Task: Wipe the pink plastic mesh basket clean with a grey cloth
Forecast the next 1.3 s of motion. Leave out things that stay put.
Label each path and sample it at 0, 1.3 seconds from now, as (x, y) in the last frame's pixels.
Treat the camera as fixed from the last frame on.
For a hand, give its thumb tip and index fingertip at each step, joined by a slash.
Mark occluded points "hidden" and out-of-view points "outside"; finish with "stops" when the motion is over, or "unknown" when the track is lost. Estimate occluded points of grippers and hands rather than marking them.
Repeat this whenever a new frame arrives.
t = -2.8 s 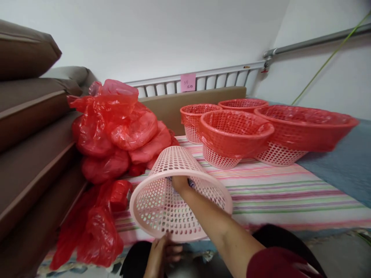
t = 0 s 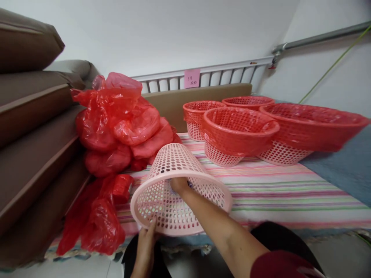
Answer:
left hand: (158, 214)/(157, 212) (169, 220)/(167, 216)

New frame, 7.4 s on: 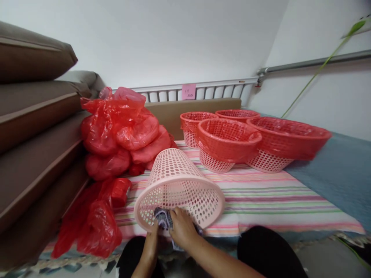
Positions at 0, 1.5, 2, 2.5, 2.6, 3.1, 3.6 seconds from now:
grey cloth: (165, 220) (161, 194) (169, 194) (161, 216) (161, 216) (163, 195) (182, 191)
left hand: (162, 216)/(162, 215) (165, 220)/(165, 221) (166, 220)/(168, 224) (158, 218)/(157, 220) (156, 219)/(153, 219) (162, 222)/(158, 222) (163, 223)/(161, 220)
right hand: (173, 228)/(168, 215) (167, 201)/(165, 193) (163, 178)/(163, 173) (169, 224)/(167, 212) (169, 225)/(166, 212) (169, 198)/(166, 193) (165, 189)/(163, 181)

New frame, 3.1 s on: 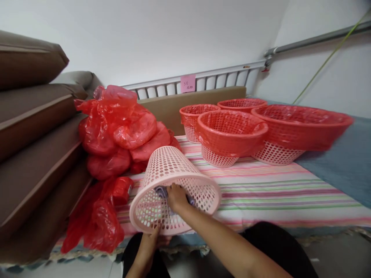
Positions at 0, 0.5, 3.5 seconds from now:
grey cloth: (164, 192) (183, 188) (188, 186)
right hand: (169, 195)/(167, 190) (166, 186)/(164, 178) (168, 176)/(167, 168)

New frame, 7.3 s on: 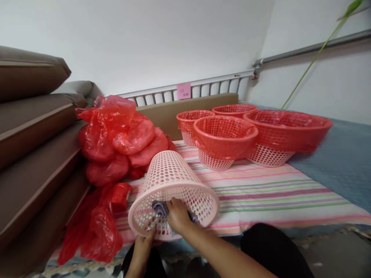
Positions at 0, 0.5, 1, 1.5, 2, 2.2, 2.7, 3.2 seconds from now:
pink plastic mesh basket: (172, 195) (174, 195) (172, 194) (180, 197) (180, 196) (179, 195) (178, 196) (177, 197)
grey cloth: (162, 208) (163, 219) (164, 233) (168, 201) (174, 202) (168, 218) (166, 212) (171, 202)
left hand: (158, 223)/(153, 217) (158, 224)/(155, 218) (159, 226)/(158, 219) (170, 229)/(165, 220) (171, 227)/(166, 222) (170, 227)/(167, 222) (164, 224)/(168, 226) (161, 223)/(169, 224)

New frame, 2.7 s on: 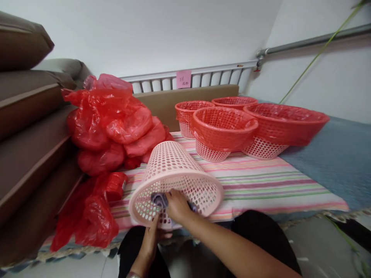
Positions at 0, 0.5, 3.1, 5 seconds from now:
pink plastic mesh basket: (173, 186) (172, 187) (185, 181) (184, 185)
grey cloth: (161, 201) (166, 191) (173, 183) hidden
left hand: (159, 212)/(163, 214) (157, 211)/(164, 212) (164, 202)/(161, 194) (168, 213)/(168, 210)
right hand: (170, 206)/(166, 198) (159, 178)/(159, 168) (180, 190)/(177, 181) (163, 171)/(163, 164)

